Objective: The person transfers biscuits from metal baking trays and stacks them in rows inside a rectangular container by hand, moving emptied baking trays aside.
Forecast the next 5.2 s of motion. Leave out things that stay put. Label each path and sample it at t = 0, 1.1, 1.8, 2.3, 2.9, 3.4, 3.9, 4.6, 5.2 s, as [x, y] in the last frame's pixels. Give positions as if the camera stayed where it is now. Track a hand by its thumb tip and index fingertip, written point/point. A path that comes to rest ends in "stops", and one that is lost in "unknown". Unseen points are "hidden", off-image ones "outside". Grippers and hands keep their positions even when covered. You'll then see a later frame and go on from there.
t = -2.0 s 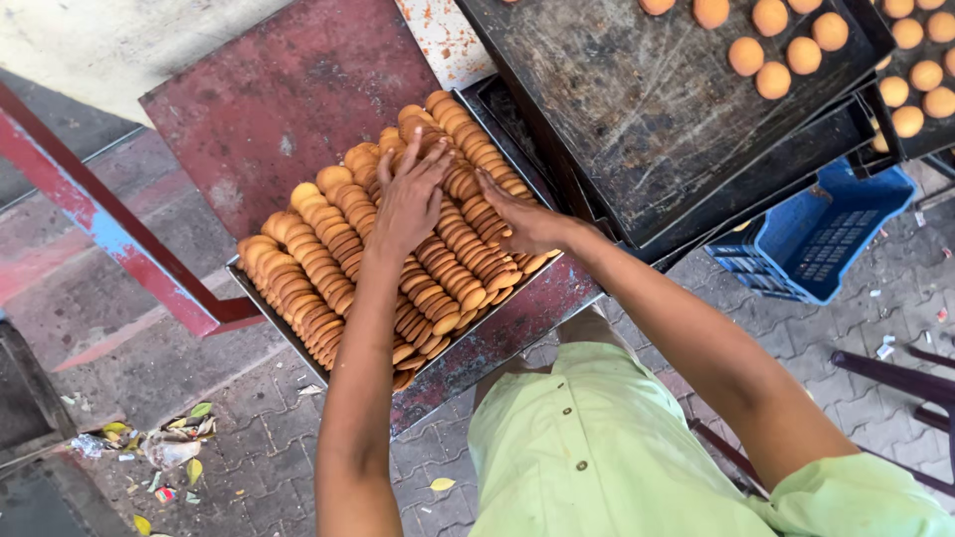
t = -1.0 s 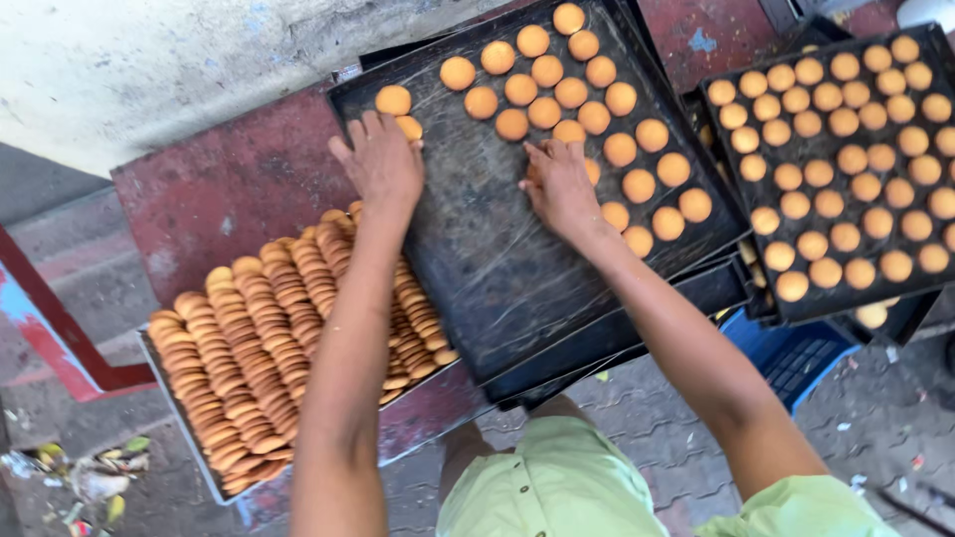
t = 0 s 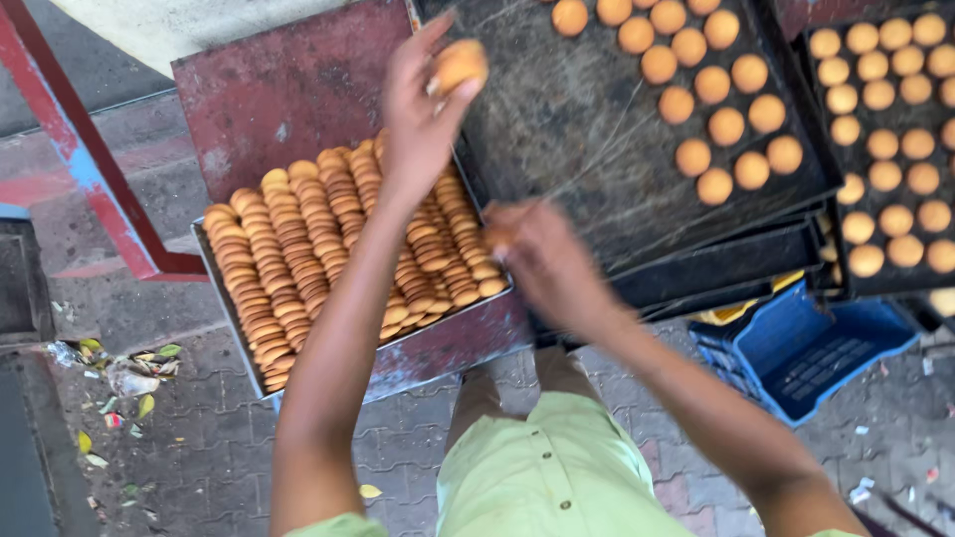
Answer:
small handful of round biscuits: [458, 67] [420, 302] [424, 277] hidden hidden hidden hidden hidden hidden
small handful of round biscuits: [500, 236] [421, 292] [421, 266] hidden hidden hidden hidden hidden hidden
stack of round biscuits: hidden hidden hidden hidden [730, 195] [704, 156] [685, 104] [405, 196] [419, 143]
left hand: [474, 88]/[437, 28] [395, 302]/[414, 283] [388, 312]/[409, 277] [414, 300]/[400, 267] [669, 191]/[676, 149] [664, 160]/[672, 115] [651, 146]/[651, 84] [363, 171]/[379, 148] [387, 91]/[426, 107]
right hand: [501, 255]/[499, 235] [415, 327]/[420, 283] [460, 294]/[438, 265] [429, 322]/[418, 294] [710, 212]/[727, 172] [699, 178]/[707, 133] [675, 132]/[688, 55] [408, 238]/[399, 161] [429, 181]/[424, 128]

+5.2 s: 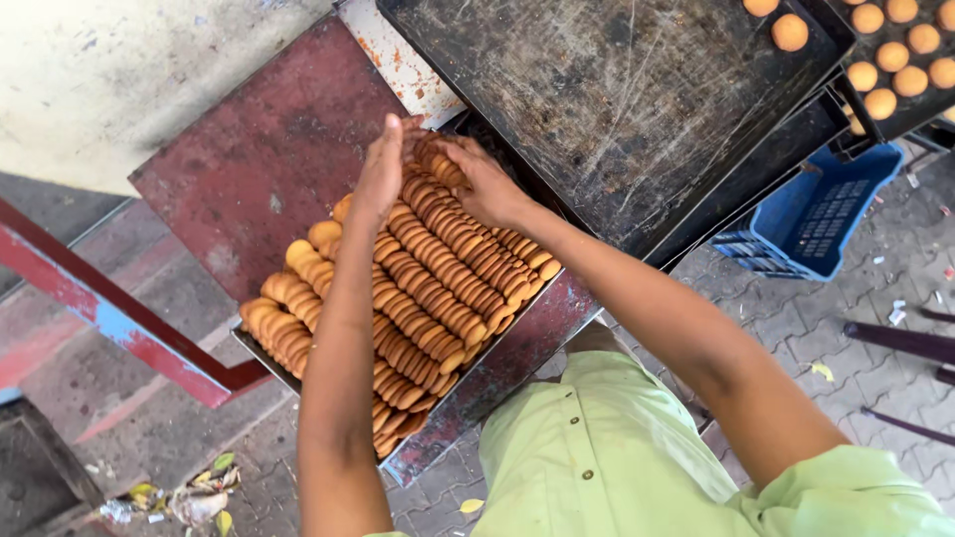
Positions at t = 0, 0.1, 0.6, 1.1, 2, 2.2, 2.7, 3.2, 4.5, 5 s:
stack of round biscuits: [434, 158] [432, 161] [432, 168] [455, 171] hidden hidden hidden hidden hidden hidden
stack of round biscuits: hidden hidden hidden hidden [652, 34] [611, 37] [617, 14] [603, 4] [474, 207] [485, 203]
left hand: [388, 119]/[422, 120] [402, 124]/[420, 123] [406, 156]/[408, 142] [429, 77]/[428, 61] [518, 26]/outside [519, 10]/outside [600, 32]/outside [593, 42]/outside [479, 223]/[466, 190] [471, 212]/[466, 182]
right hand: [457, 191]/[434, 141] [473, 196]/[433, 151] [457, 203]/[435, 152] [712, 86]/[720, 57] [658, 45]/[649, 17] [612, 53]/[610, 19] [624, 44]/outside [616, 37]/outside [541, 239]/[501, 205] [539, 239]/[513, 192]

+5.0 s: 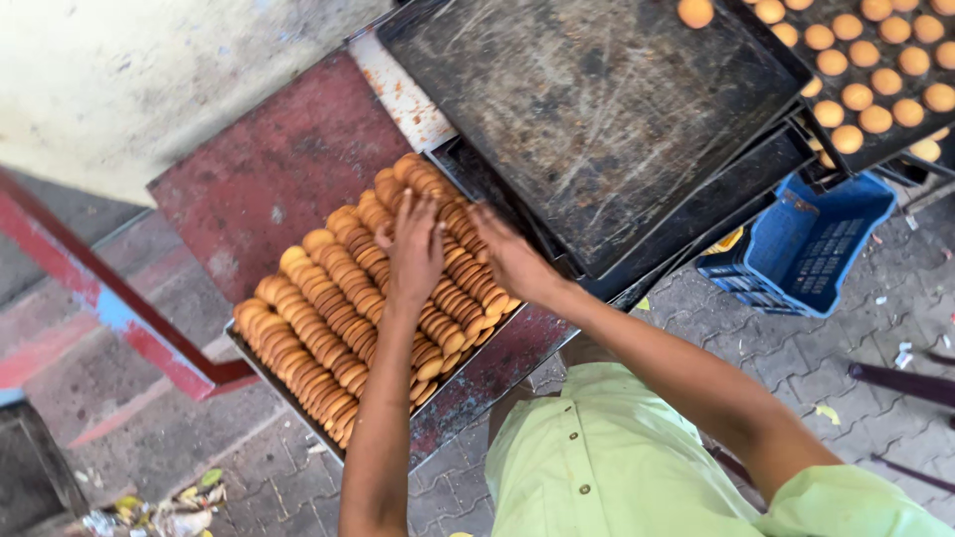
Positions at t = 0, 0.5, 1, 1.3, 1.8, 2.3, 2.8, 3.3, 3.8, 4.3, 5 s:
small handful of round biscuits: hidden outside outside outside [561, 26] [503, 264] [483, 263] hidden hidden hidden hidden
stack of round biscuits: hidden [676, 42] [655, 26] outside outside [608, 44] [531, 322] [514, 286] [507, 288] [502, 284] hidden
left hand: [439, 224]/[434, 196] [535, 85]/[532, 68] [544, 13]/outside [566, 9]/outside [562, 54]/[544, 18] [502, 276]/[491, 250] [492, 274]/[492, 246] [485, 271]/[486, 246] [505, 317]/[498, 278] stops
right hand: [502, 252]/[478, 206] [672, 61]/[675, 24] [652, 39]/[650, 2] [625, 17]/outside [576, 1]/outside [598, 69]/[610, 6] [526, 345]/[512, 297] [521, 308]/[509, 265] [519, 303]/[514, 267] [523, 306]/[513, 282] [526, 306]/[527, 290]

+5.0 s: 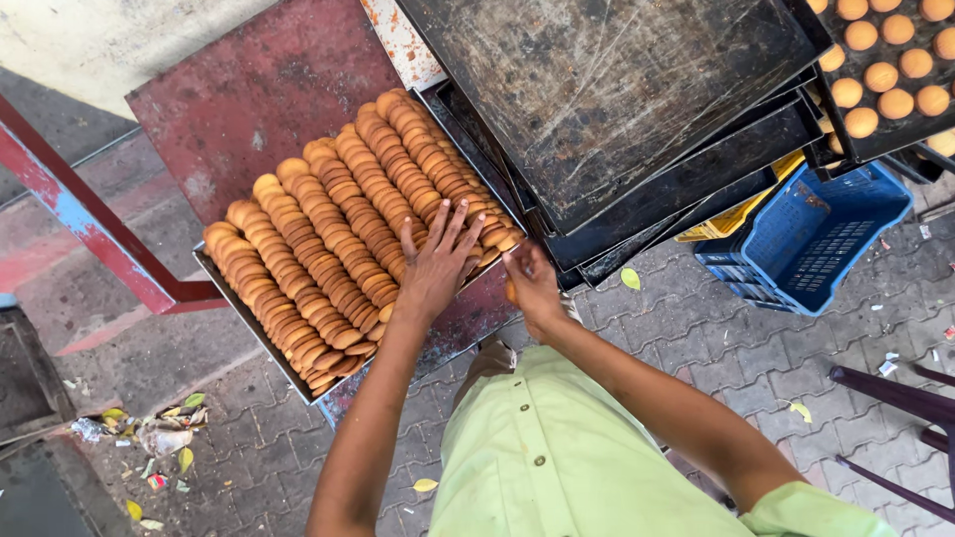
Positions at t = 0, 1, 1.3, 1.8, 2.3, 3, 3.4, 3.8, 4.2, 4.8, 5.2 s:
dark metal baking tray of biscuits: [889, 69] [889, 69] [889, 69] [889, 69] [889, 69] [925, 19] outside outside [580, 58] [598, 51] [598, 51]
single round biscuit: [512, 291] [506, 279] [519, 275] [557, 263] [610, 201] [594, 128] [557, 133] [502, 167] [524, 177] hidden hidden
stack of round biscuits: hidden hidden hidden hidden hidden hidden hidden hidden hidden [662, 151] [597, 156]
left hand: [477, 259]/[480, 217] [475, 256]/[468, 214] [479, 262]/[464, 211] [451, 233]/[440, 205] [602, 172]/[615, 164] [586, 103]/[582, 94] [548, 111]/[537, 103] [500, 149]/[470, 144] [545, 176]/[499, 175] [555, 192]/[538, 158] [543, 195]/[528, 180]
right hand: [505, 257]/[509, 243] [502, 240]/[510, 218] [498, 248]/[512, 217] [566, 211]/[531, 224] [696, 168]/[716, 129] [944, 132]/[920, 125] outside outside/[937, 48] [818, 52]/[816, 37] [651, 172]/[648, 132] [587, 171]/[596, 131]

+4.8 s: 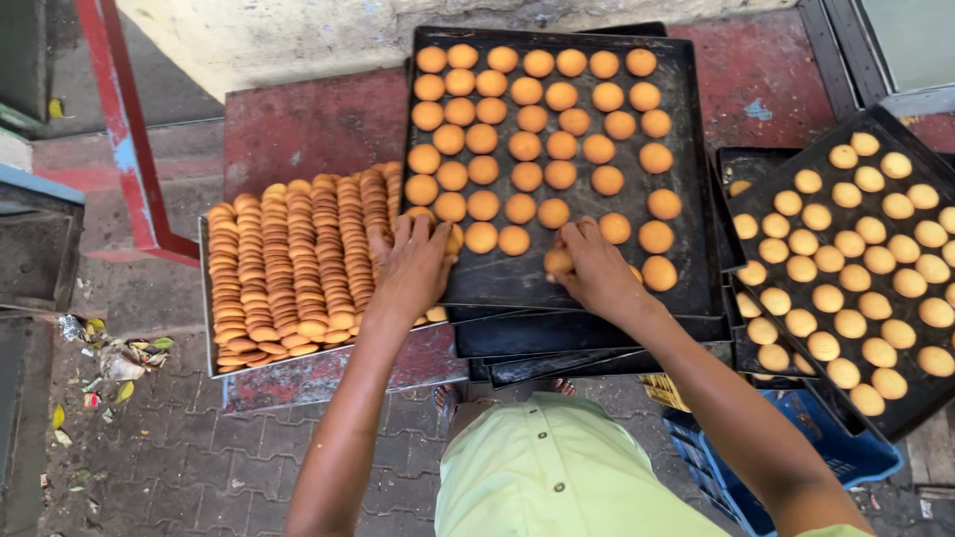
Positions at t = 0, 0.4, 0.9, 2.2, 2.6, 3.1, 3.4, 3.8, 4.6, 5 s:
stack of round biscuits: [558, 263] [503, 245] [481, 231] [519, 199] [505, 214] [413, 245] [322, 274] [252, 313] [225, 236] [229, 232]
left hand: [452, 259]/[448, 225] [440, 257]/[431, 239] [440, 262]/[431, 244] [458, 282]/[447, 230] [455, 268]/[429, 230] [362, 226]/[373, 213] [289, 254]/[296, 229] [198, 292]/[237, 260] [172, 202]/[221, 189] [182, 194]/[223, 187]
right hand: [543, 277]/[551, 242] [490, 253]/[508, 224] [465, 248]/[481, 204] [506, 226]/[528, 165] [498, 246]/[495, 175] [411, 281]/[399, 223] [314, 323]/[307, 238] [237, 357]/[238, 279] [221, 268]/[223, 210] [214, 269]/[231, 206]

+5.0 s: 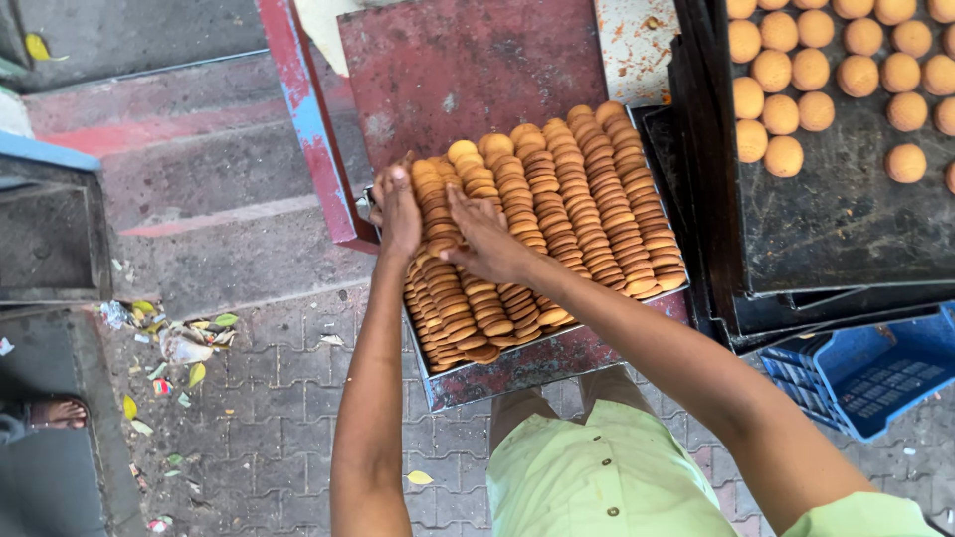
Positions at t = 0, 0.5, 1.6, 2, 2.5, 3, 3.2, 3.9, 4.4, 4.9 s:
stack of round biscuits: [436, 212] [436, 203] [448, 228] [448, 228] [448, 228] [448, 228] [448, 228] [448, 228] hidden hidden
small handful of round biscuits: hidden hidden [754, 175] [787, 206] [781, 197] [460, 292] [463, 275] [468, 258] hidden hidden
stack of round biscuits: hidden hidden [873, 159] [823, 156] [781, 136] [787, 130] [816, 155] [483, 284] hidden hidden
left hand: [398, 171]/[409, 156] [391, 195]/[386, 167] [755, 193]/[735, 165] [785, 224]/[786, 188] [776, 215]/[780, 171] [468, 302]/[449, 281] [467, 284]/[456, 262] [458, 290]/[434, 261] [468, 319]/[441, 281] [660, 277]/[657, 231]
right hand: [438, 256]/[450, 182] [467, 238]/[468, 176] [855, 176]/[877, 126] [808, 173]/[804, 127] [753, 153]/[792, 100] [771, 161]/[798, 89] [794, 171]/[821, 129] [497, 301]/[494, 255] [556, 334]/[549, 297] [915, 270]/[931, 238]

